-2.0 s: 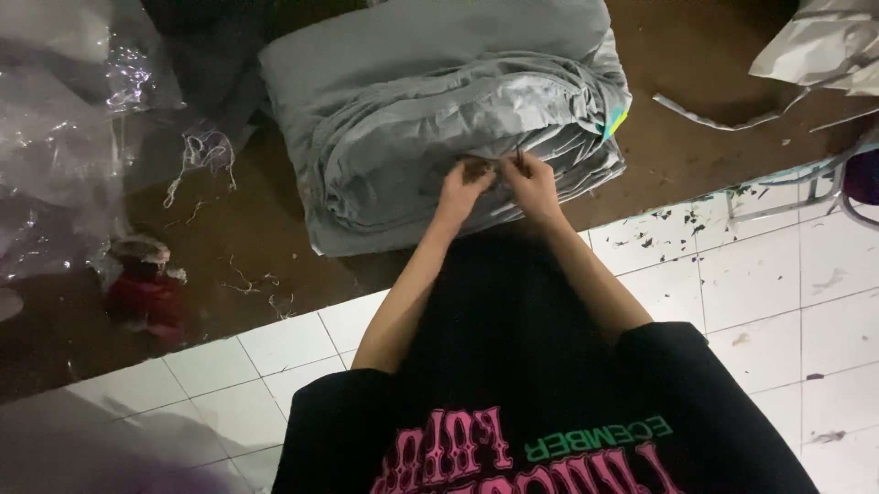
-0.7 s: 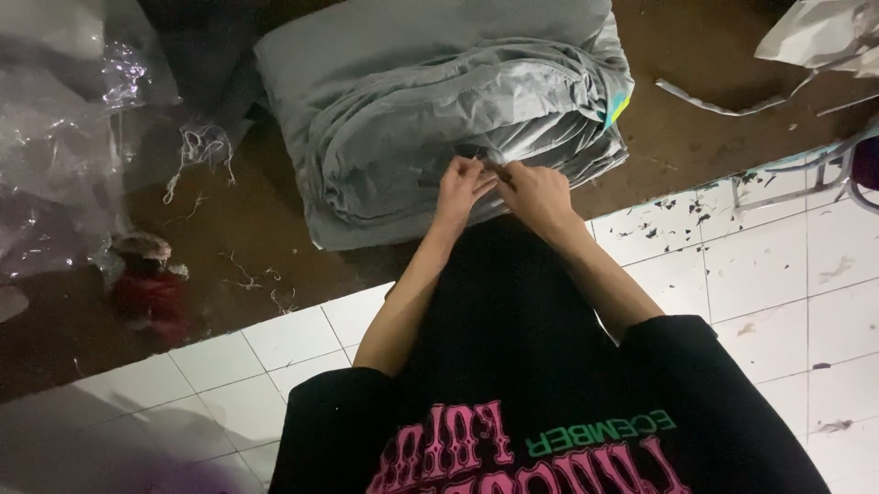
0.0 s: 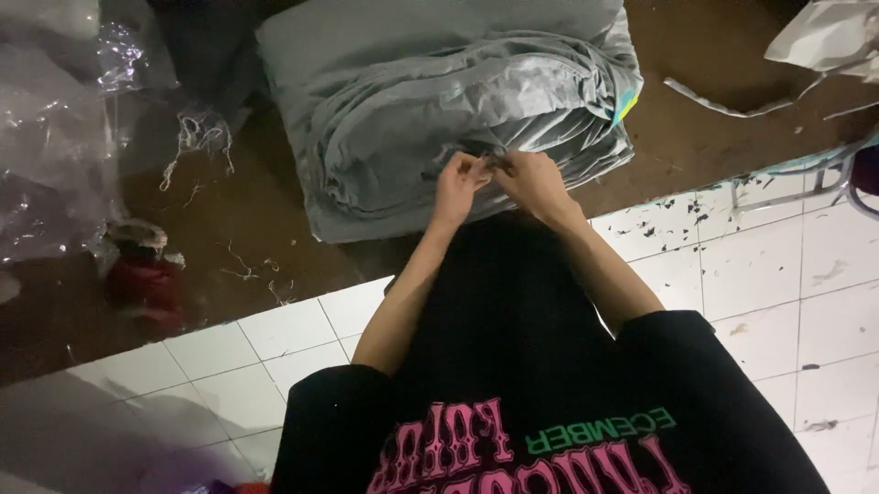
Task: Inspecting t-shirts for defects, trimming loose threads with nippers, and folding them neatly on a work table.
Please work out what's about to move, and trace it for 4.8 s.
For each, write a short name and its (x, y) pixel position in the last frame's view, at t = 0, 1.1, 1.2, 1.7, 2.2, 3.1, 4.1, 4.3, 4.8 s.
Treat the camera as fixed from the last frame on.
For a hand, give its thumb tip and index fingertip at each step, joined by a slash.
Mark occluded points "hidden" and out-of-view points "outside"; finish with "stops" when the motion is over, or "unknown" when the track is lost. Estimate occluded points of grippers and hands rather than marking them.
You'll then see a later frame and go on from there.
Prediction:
small thread nippers: (500, 165) (455, 191) (455, 192) (460, 201) (427, 191) (436, 187) (434, 179) (438, 177) (442, 176)
gray t-shirt with red label: (470, 129) (460, 144) (461, 141) (463, 138) (456, 138) (453, 142) (455, 138) stops
left hand: (483, 159)/(482, 163) (428, 178)/(405, 179) (428, 181)/(399, 173) (399, 184)/(396, 185) (407, 195)/(396, 188) (403, 192)/(406, 195) (412, 188)/(415, 191) (420, 188)/(419, 186) (400, 186)/(405, 191)
right hand: (495, 173)/(503, 172) (460, 196)/(456, 185) (462, 202)/(456, 191) (455, 206)/(456, 197) (424, 205)/(421, 178) (431, 200)/(439, 182) (422, 188)/(429, 185) (429, 190)/(435, 185) (427, 184)/(436, 168)

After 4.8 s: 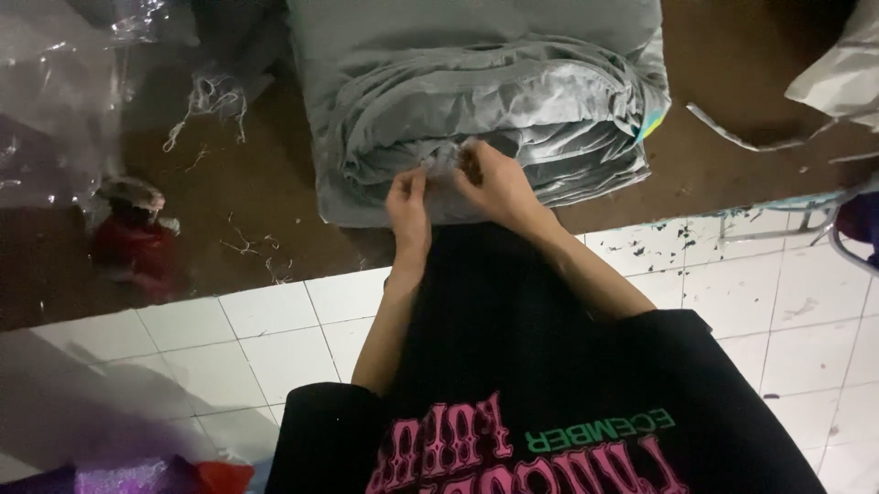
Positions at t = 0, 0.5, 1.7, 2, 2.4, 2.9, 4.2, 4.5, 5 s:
small thread nippers: (470, 167) (444, 183) (456, 194) (435, 187) (435, 187) (435, 189) (553, 164) (493, 170) (461, 172)
left hand: (426, 173)/(430, 178) (419, 174)/(421, 178) (422, 173)/(424, 182) (417, 173)/(421, 180) (420, 175)/(422, 180) (420, 179)/(424, 184) (390, 249)/(391, 251) (388, 236)/(380, 231) (427, 182)/(424, 181)
right hand: (454, 174)/(464, 159) (444, 193)/(454, 186) (450, 207)/(458, 187) (437, 203)/(447, 191) (432, 199)/(445, 202) (435, 198)/(446, 198) (541, 171)/(550, 156) (481, 176)/(478, 163) (452, 178)/(460, 179)

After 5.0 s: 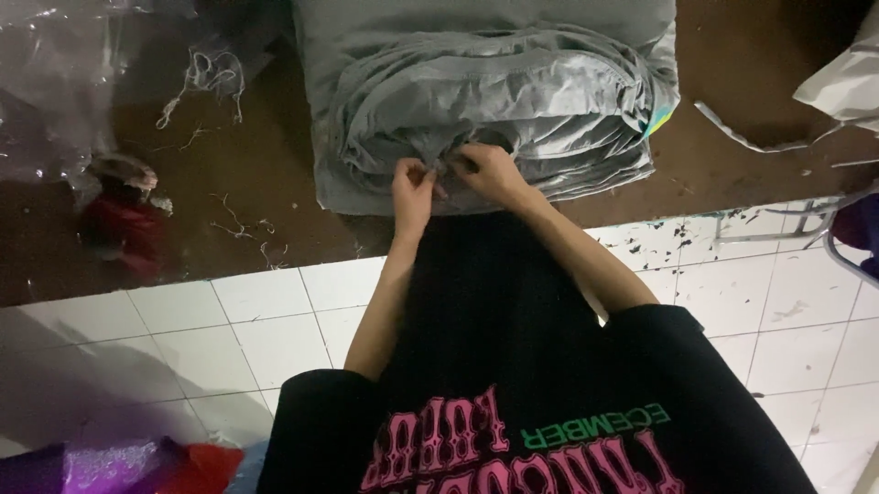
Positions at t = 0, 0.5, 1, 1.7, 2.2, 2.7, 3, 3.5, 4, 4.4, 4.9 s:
small thread nippers: (464, 162) (469, 154) (469, 154) (459, 164) (420, 161) (421, 158) (432, 156) (481, 156) (424, 158) (424, 159) (542, 156)
left hand: (429, 170)/(427, 170) (432, 171)/(427, 166) (417, 158)/(410, 150) (398, 150)/(398, 154) (397, 151)/(396, 153) (401, 149)/(402, 153) (402, 150)/(401, 149) (398, 147)/(401, 146) (394, 151)/(396, 151) (394, 154)/(395, 156) (372, 233)/(372, 233)
right hand: (455, 167)/(463, 168) (457, 159)/(457, 154) (452, 158)/(450, 154) (449, 182)/(455, 159) (419, 175)/(432, 168) (416, 173)/(424, 173) (422, 167)/(428, 167) (469, 163)/(475, 155) (423, 170)/(439, 159) (417, 169)/(432, 165) (528, 160)/(539, 153)

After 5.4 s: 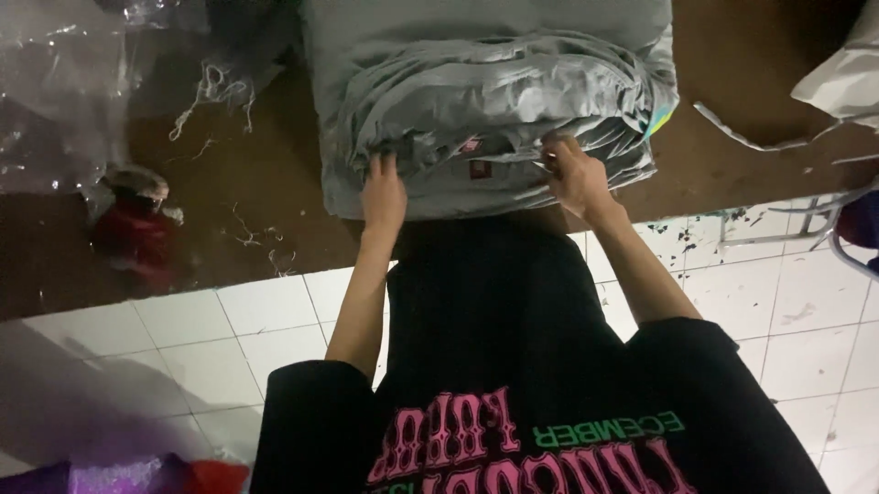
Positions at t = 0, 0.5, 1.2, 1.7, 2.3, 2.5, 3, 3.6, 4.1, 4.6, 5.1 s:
small thread nippers: (551, 162) (572, 161) (572, 42) (569, 32) (578, 115) (552, 164) (554, 171) (512, 175) (511, 175) (451, 187) (468, 193)
gray t-shirt with red label: (494, 114) (487, 120) (481, 75) (485, 66) (485, 86) stops
gray t-shirt with red label: (485, 173) (485, 173) (485, 173) (485, 173) (485, 173) (477, 149) (477, 156) (486, 151) (483, 154) stops
left hand: (395, 179)/(393, 157) (343, 181)/(347, 172) (365, 68)/(338, 61) (428, 73)/(400, 29) (411, 204)/(393, 179) (386, 265)/(369, 241) (384, 270)/(352, 254) (459, 186)/(453, 184) (429, 186)/(430, 186) stops
right hand: (547, 174)/(543, 151) (558, 161)/(559, 154) (579, 50)/(587, 34) (546, 22)/(579, 29) (560, 106)/(577, 88) (539, 156)/(552, 149) (542, 171)/(550, 163) (506, 186)/(511, 176) (498, 186)/(513, 168) (458, 200)/(463, 191) (468, 208)/(478, 200)

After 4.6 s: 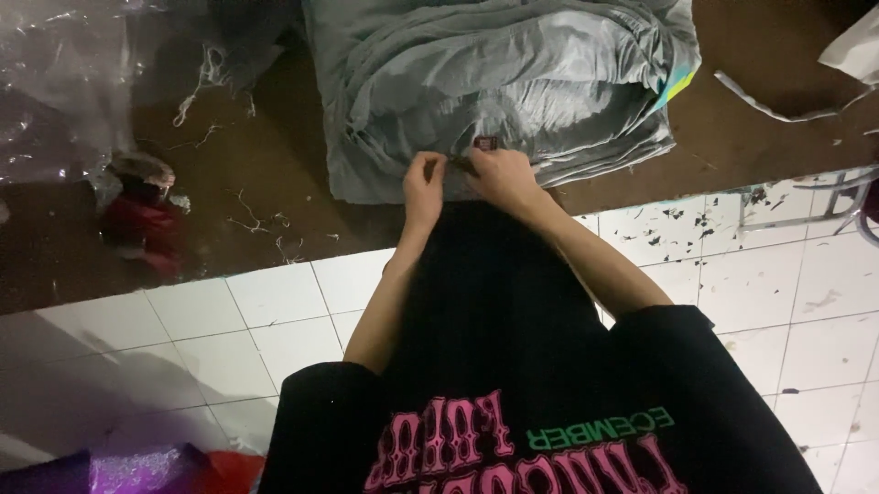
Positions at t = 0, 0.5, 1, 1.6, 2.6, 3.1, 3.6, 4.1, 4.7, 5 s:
small thread nippers: (463, 163) (480, 169) (468, 172) (490, 152) (490, 164) (489, 173) (482, 171) (489, 167) (469, 160) (494, 139)
left hand: (440, 159)/(445, 159) (440, 160)/(443, 161) (440, 160)/(444, 161) (393, 234)/(388, 232) (468, 163)/(454, 148) (457, 155)/(459, 150) (456, 153)/(459, 157) (443, 164)/(445, 167) (408, 216)/(406, 220) (455, 179)/(447, 160)
right hand: (470, 176)/(475, 167) (480, 185)/(490, 177) (466, 183)/(473, 176) (483, 167)/(494, 153) (482, 179)/(490, 172) (480, 183)/(483, 172) (479, 186)/(491, 171) (481, 173)/(489, 172) (462, 176)/(473, 154) (470, 158)/(476, 161)

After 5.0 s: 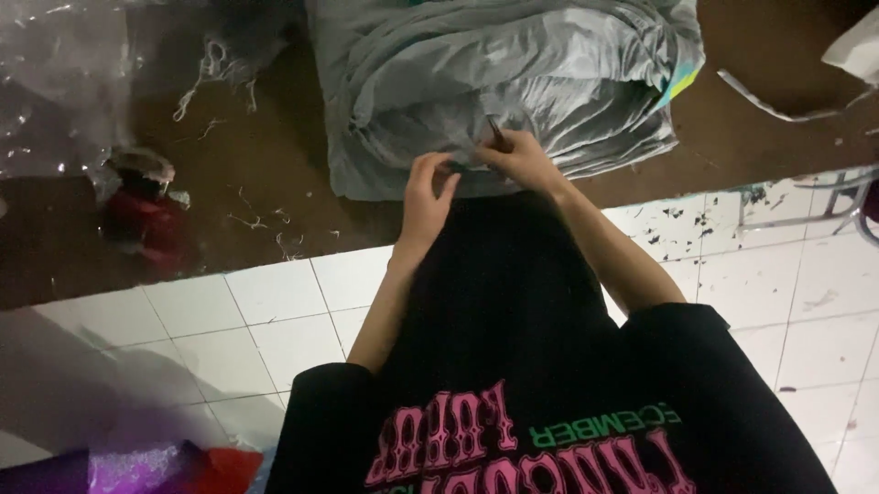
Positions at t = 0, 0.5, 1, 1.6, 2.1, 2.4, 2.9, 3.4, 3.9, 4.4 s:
small thread nippers: (497, 134) (504, 133) (499, 136) (469, 169) (487, 175) (527, 177) (461, 170) (584, 149) (561, 153) (564, 173)
left hand: (457, 174)/(449, 155) (450, 156)/(452, 158) (453, 156)/(455, 156) (448, 159)/(450, 159) (454, 157)/(449, 159) (456, 157)/(455, 160) (448, 162)/(450, 163) (352, 289)/(348, 293) (524, 158)/(528, 152) (521, 161)/(519, 148)
right hand: (473, 153)/(479, 156) (480, 153)/(482, 157) (480, 158)/(481, 158) (469, 187)/(482, 171) (486, 189)/(498, 179) (512, 185)/(525, 176) (469, 189)/(480, 182) (570, 152)/(583, 137) (548, 162)/(561, 154) (548, 181)/(556, 168)

